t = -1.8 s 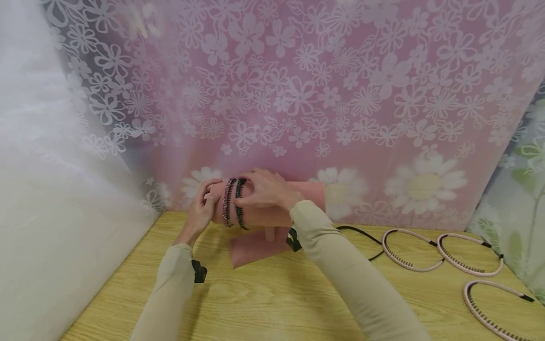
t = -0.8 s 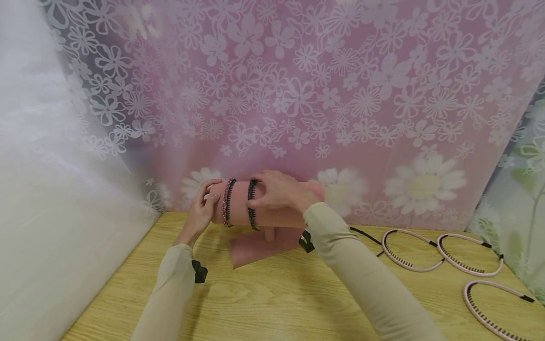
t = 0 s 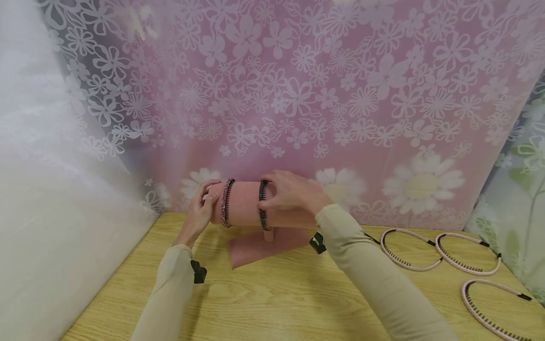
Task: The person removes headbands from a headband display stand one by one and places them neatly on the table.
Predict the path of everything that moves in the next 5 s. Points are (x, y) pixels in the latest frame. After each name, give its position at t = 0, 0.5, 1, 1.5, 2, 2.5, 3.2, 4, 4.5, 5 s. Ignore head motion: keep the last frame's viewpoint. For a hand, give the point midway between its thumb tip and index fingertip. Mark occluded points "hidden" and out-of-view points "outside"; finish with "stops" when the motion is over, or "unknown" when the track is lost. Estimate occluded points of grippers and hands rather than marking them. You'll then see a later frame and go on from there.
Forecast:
black toothed headband: (263, 204) (271, 204) (282, 204) (296, 204) (307, 205) (318, 204) (320, 203) (355, 208) (379, 233) (387, 259)
right hand: (266, 192) (273, 192) (283, 193) (297, 194) (308, 194) (316, 193) (323, 199) (362, 213) (383, 239) (391, 272)

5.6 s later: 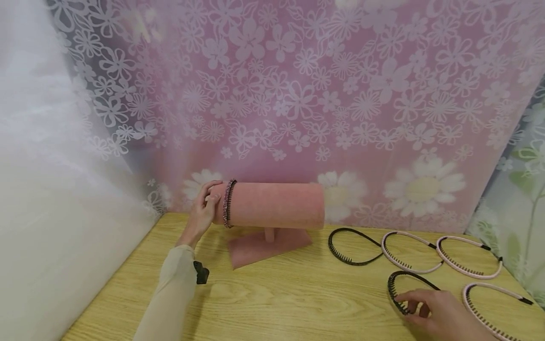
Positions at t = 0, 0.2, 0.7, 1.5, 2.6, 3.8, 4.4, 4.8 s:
black toothed headband: (397, 294) (402, 296) (404, 300) (408, 312) stops
right hand: (405, 308) (409, 311) (411, 311) (372, 246) (309, 203) (250, 193) (239, 194) (232, 197)

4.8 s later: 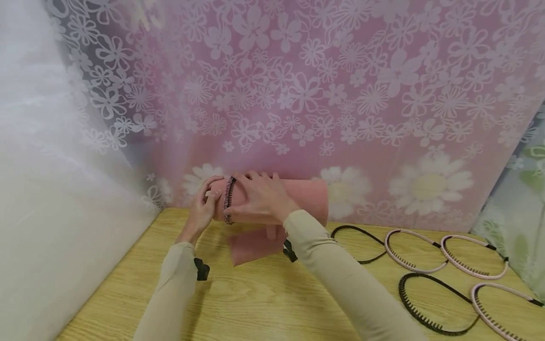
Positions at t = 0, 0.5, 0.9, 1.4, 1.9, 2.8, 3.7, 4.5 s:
pink beaded black headband: (228, 200) (228, 199) (230, 200) (232, 200) (236, 199) (249, 201) (264, 201) (281, 202)
right hand: (235, 192) (234, 191) (236, 189) (237, 189) (241, 191) (254, 192) (268, 192) (285, 192)

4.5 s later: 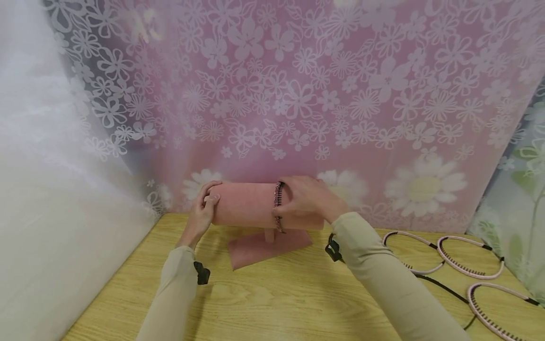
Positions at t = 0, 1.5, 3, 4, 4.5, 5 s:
pink beaded black headband: (278, 206) (304, 206) (321, 204) (348, 201) (361, 235) (341, 275)
right hand: (282, 196) (306, 197) (327, 206) (357, 211) (371, 250) (349, 295)

